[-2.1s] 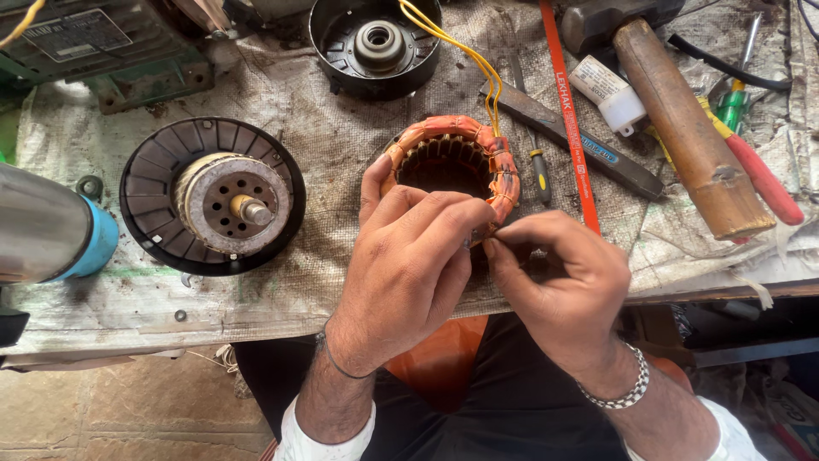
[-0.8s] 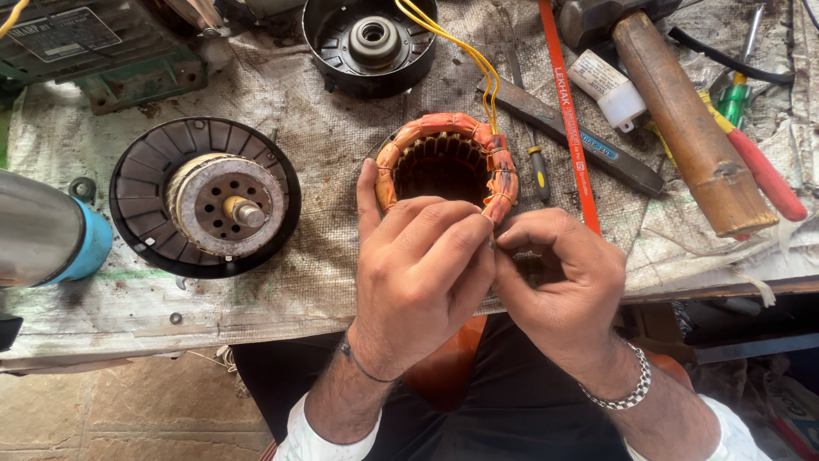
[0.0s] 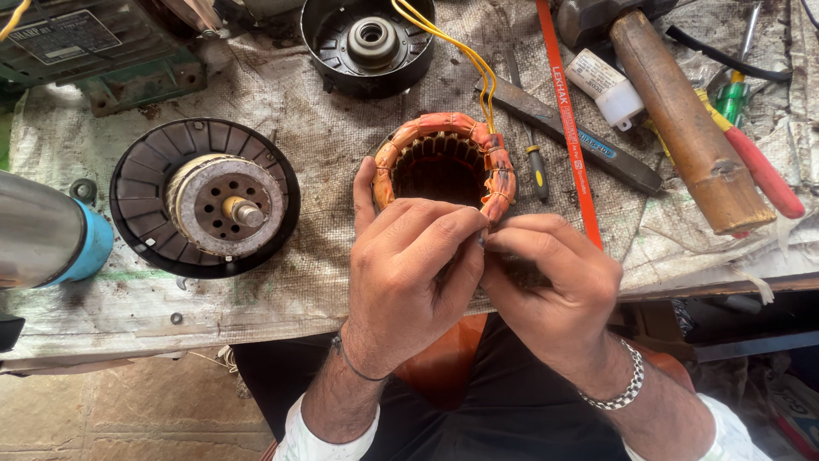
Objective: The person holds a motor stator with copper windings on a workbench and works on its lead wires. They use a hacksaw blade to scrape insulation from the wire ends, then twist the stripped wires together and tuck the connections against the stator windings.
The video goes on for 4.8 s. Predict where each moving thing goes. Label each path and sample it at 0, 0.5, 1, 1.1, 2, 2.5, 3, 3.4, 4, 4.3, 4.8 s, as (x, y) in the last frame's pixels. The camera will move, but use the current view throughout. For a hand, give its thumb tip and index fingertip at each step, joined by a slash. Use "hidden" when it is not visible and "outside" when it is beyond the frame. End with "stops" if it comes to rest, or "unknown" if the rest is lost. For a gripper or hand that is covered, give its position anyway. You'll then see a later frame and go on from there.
left hand: (481, 235)/(486, 227) (481, 233)/(483, 226) (479, 231)/(480, 225) (479, 230)/(480, 223) (497, 241)/(479, 217) (487, 239)/(473, 202) (470, 255)/(467, 254) (471, 253)/(473, 253) (477, 266)/(477, 256) (480, 263)/(474, 256) (485, 255)/(475, 255)
right hand: (481, 251)/(495, 235) (489, 252)/(519, 228) (501, 241)/(508, 227) (500, 238)/(506, 219) (529, 197)/(542, 186) (505, 230)/(489, 205) (485, 236)/(477, 212) (488, 221)/(494, 213) (535, 184)/(548, 189) (522, 209)/(528, 184) (519, 194)/(538, 197)

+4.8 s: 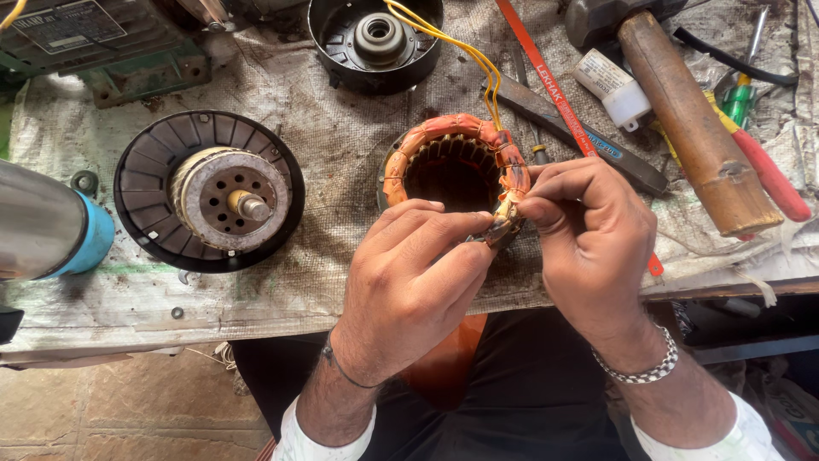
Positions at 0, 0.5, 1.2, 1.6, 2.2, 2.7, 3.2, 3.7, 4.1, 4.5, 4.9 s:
left hand: (488, 255)/(479, 254) (491, 251)/(479, 252) (491, 251)/(479, 252) (489, 251)/(477, 251) (486, 251)/(472, 257) (485, 257)/(473, 213) (490, 258)/(478, 259) (476, 263)/(456, 258) (473, 256)/(460, 254) (494, 253)/(464, 250) (489, 251)/(467, 247)
right hand: (523, 194)/(541, 198) (530, 195)/(531, 178) (506, 202)/(527, 201) (524, 171)/(542, 179) (528, 166)/(536, 162) (548, 203)/(541, 180) (508, 239)/(509, 235) (549, 205)/(563, 205) (580, 208)/(585, 208) (494, 247)/(511, 229) (536, 220)/(546, 221)

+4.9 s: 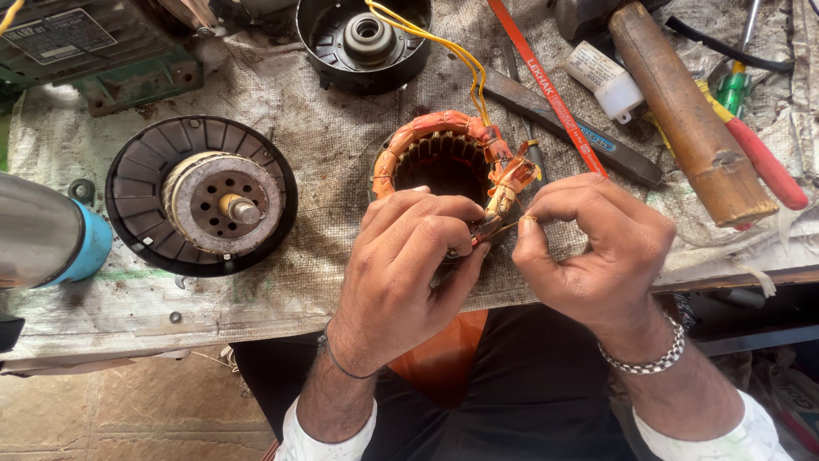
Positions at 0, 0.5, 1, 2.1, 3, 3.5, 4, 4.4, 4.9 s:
left hand: (485, 248)/(462, 243) (474, 248)/(464, 229) (452, 243)/(456, 240) (469, 254)/(454, 233) (466, 250)/(447, 240) (467, 248)/(446, 240) (464, 248)/(442, 240) (470, 255)/(476, 220) (473, 254)/(459, 264)
right hand: (532, 215)/(542, 215) (514, 263)/(522, 262) (505, 281)/(510, 276) (485, 248)/(499, 230) (486, 254)/(496, 243) (490, 245)/(497, 242) (489, 246)/(499, 238) (508, 243)/(516, 240) (579, 185)/(601, 134)

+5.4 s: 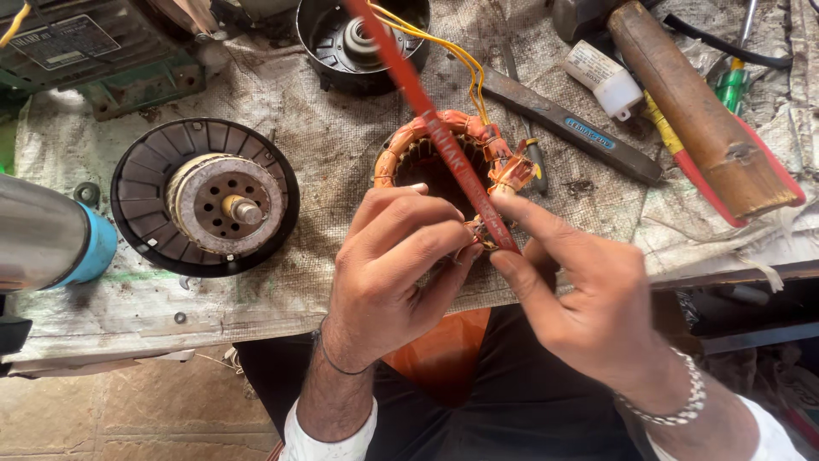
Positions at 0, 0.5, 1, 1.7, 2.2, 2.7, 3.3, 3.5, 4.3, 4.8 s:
red hacksaw blade: (463, 173) (472, 167) (464, 168) (466, 170) (465, 171) (467, 178) (466, 171) (468, 178) (456, 192) (466, 205)
left hand: (475, 250)/(465, 235) (477, 249)/(452, 255) (478, 248)/(456, 248) (474, 245)/(451, 253) (470, 254)/(474, 234) (465, 249)/(478, 230) (465, 249)/(476, 236) stops
right hand: (501, 254)/(506, 194) (497, 247)/(502, 185) (495, 246)/(495, 192) (499, 251)/(500, 195) (497, 251)/(497, 197) (509, 254)/(501, 213) (503, 253)/(499, 205) (503, 252)/(499, 204) (518, 258)/(499, 207) (527, 253)/(504, 208)

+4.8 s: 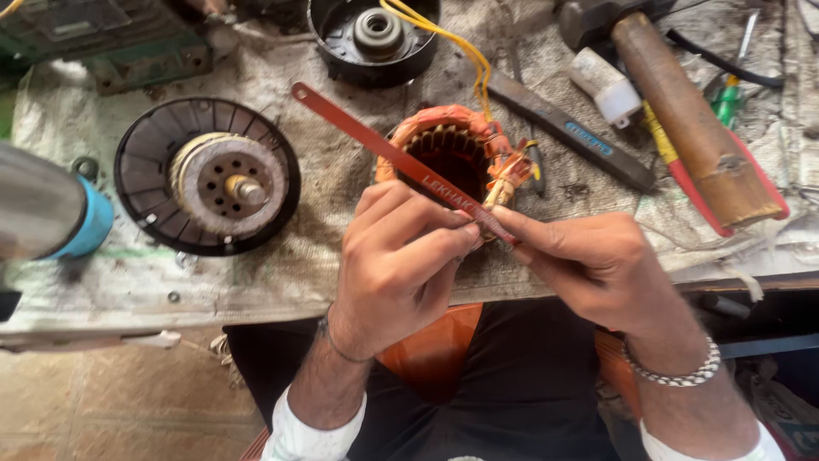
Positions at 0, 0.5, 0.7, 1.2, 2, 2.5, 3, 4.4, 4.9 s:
red hacksaw blade: (463, 204) (461, 205) (465, 208) (516, 182) (561, 132) stops
left hand: (464, 239)/(470, 235) (470, 241)/(465, 239) (470, 244)/(460, 243) (473, 242)/(456, 245) (486, 264)/(466, 261) (474, 265)/(474, 255) (478, 268)/(476, 255) (475, 209)/(466, 211) (469, 197)/(470, 198)
right hand: (520, 254)/(500, 209) (521, 259)/(500, 218) (524, 261)/(505, 220) (551, 252)/(557, 205) (521, 235)/(527, 202) (496, 231)/(490, 203) (489, 216)/(487, 200) (489, 192)/(493, 179) (498, 228)/(493, 206)

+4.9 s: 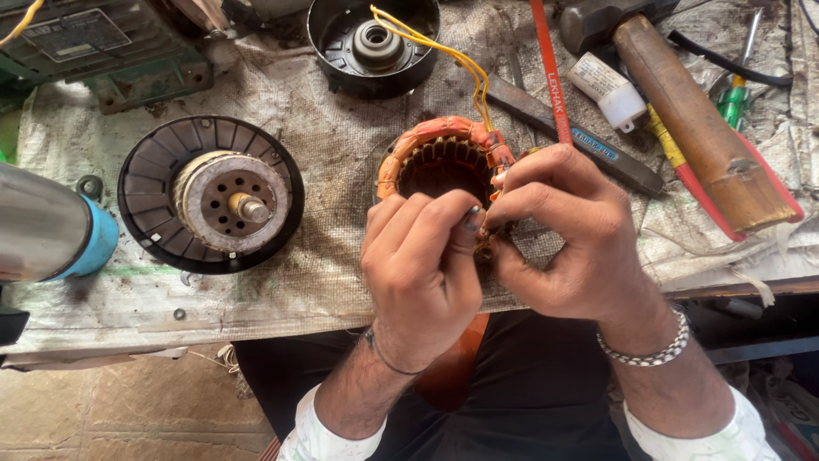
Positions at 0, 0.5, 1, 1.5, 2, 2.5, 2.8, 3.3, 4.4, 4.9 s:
red hacksaw blade: (564, 134) (564, 134) (564, 134) (564, 134) (563, 157) (577, 152) stops
left hand: (474, 206)/(474, 208) (467, 189)/(468, 187) (470, 223)/(466, 204) (463, 256)/(470, 208) (471, 272)/(464, 215) (462, 283)/(467, 273) (460, 288)/(463, 275) (466, 286)/(466, 273) (462, 289)/(462, 276) (459, 288)/(460, 271)
right hand: (503, 235)/(498, 214) (490, 230)/(493, 212) (467, 261)/(501, 226) (481, 272)/(487, 259) (563, 245)/(573, 207) (498, 246)/(515, 231) (486, 255)/(511, 224) (496, 245)/(505, 227) (484, 249)/(499, 242) (490, 237)/(504, 236)

